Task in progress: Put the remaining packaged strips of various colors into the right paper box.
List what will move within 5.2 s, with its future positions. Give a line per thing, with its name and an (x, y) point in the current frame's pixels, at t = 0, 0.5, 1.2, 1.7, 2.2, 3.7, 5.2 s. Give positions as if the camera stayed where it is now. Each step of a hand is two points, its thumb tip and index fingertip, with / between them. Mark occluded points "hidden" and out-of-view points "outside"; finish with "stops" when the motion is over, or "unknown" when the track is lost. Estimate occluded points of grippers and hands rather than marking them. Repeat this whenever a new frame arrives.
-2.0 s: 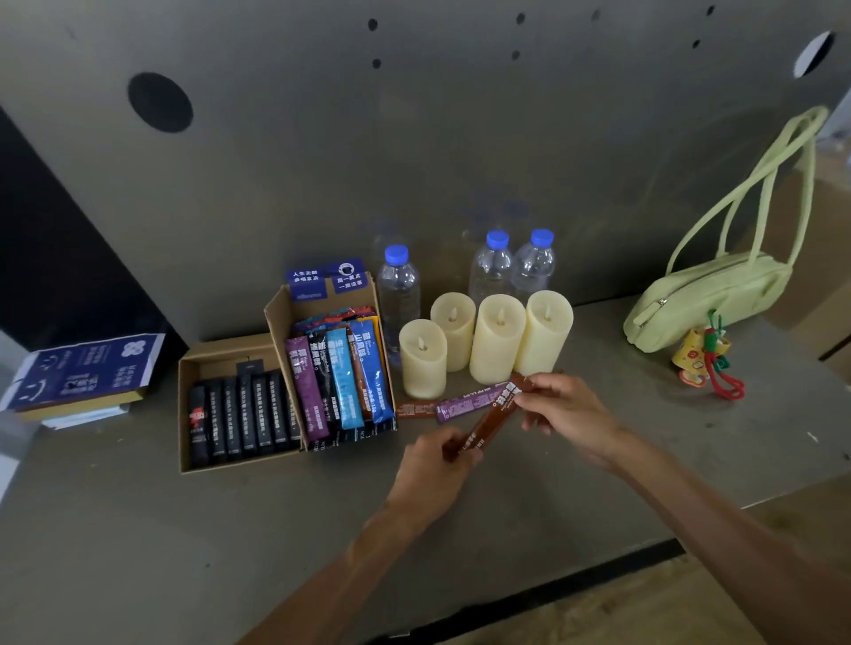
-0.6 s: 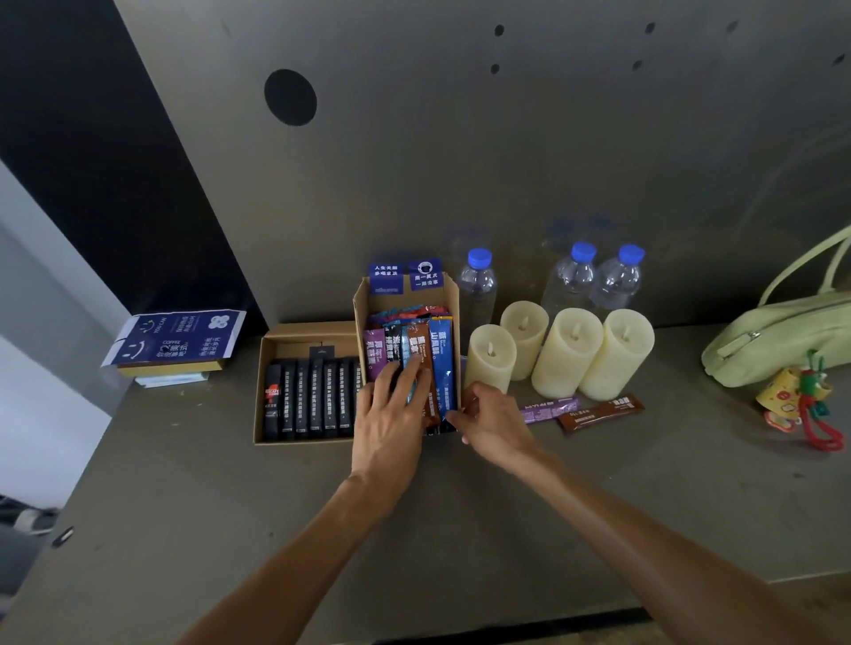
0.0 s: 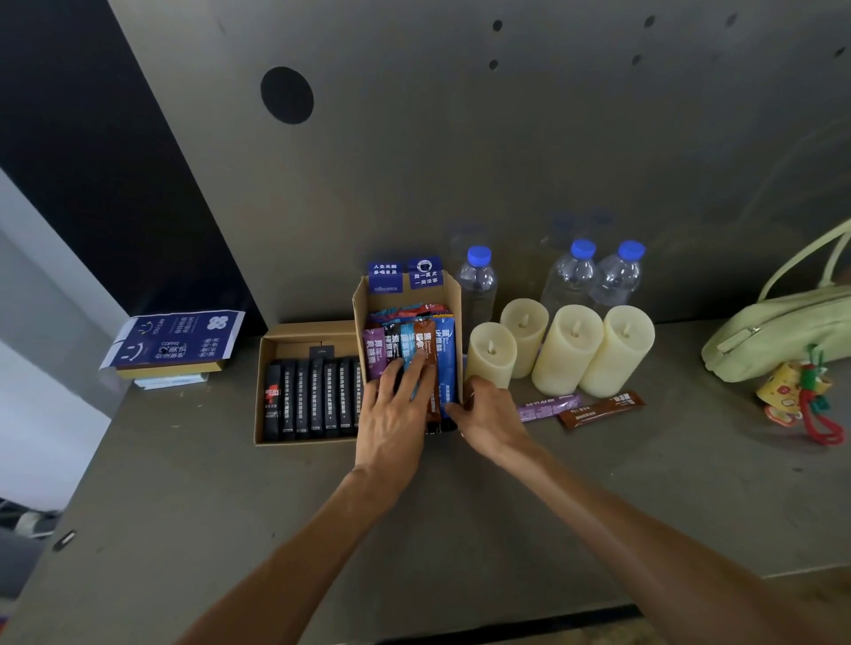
brown packaged strip: (601, 410) (601, 410) (615, 413) (618, 400) (477, 372) (391, 368) (399, 362)
purple packaged strip: (547, 407) (547, 407) (547, 407) (547, 407) (547, 407) (547, 407) (578, 423)
left hand: (416, 423)/(424, 371) (477, 407)/(484, 394) (579, 469)/(595, 435) (608, 438)/(606, 431) (474, 417)/(473, 414) (401, 422)/(364, 416) (551, 442)/(552, 443)
right hand: (449, 400)/(455, 387) (539, 429)/(529, 428) (641, 408)/(642, 409) (636, 380)/(633, 381) (478, 373)/(479, 377) (397, 376)/(414, 375) (595, 390)/(593, 405)

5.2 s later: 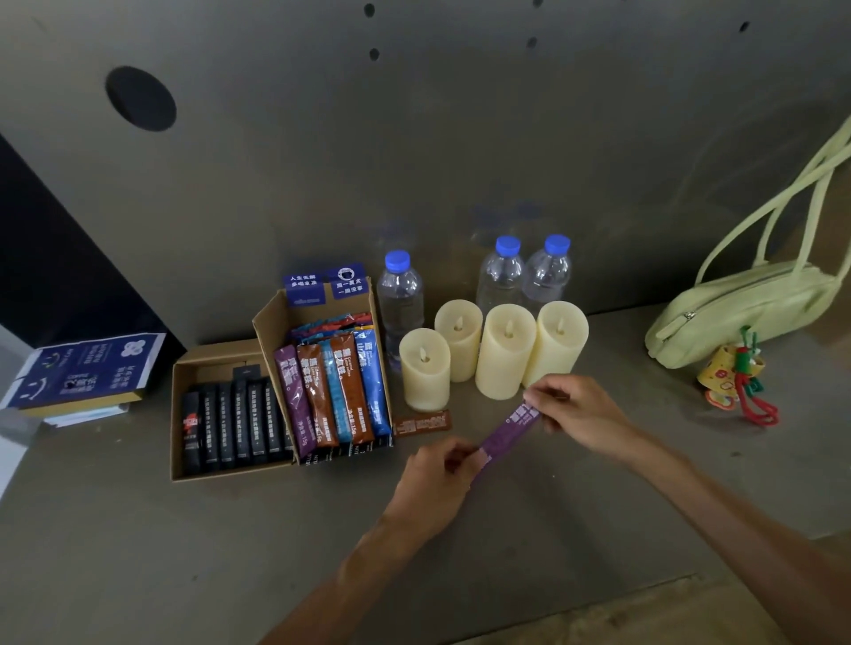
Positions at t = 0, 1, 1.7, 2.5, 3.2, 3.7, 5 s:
purple packaged strip: (508, 431) (370, 382) (355, 380) (364, 379) (358, 401) stops
brown packaged strip: (422, 424) hidden hidden hidden (415, 433) (489, 458) (324, 390)
left hand: (482, 453)/(485, 452) (360, 419)/(362, 412) (363, 414)/(358, 361) (362, 422)/(367, 364) (389, 461)/(393, 441) (463, 474)/(466, 471) (336, 430)/(318, 416)
right hand: (525, 394)/(524, 411) (389, 436)/(390, 422) (368, 426)/(374, 380) (372, 436)/(385, 415) (434, 438)/(432, 422) (521, 436)/(518, 447) (317, 368)/(309, 335)

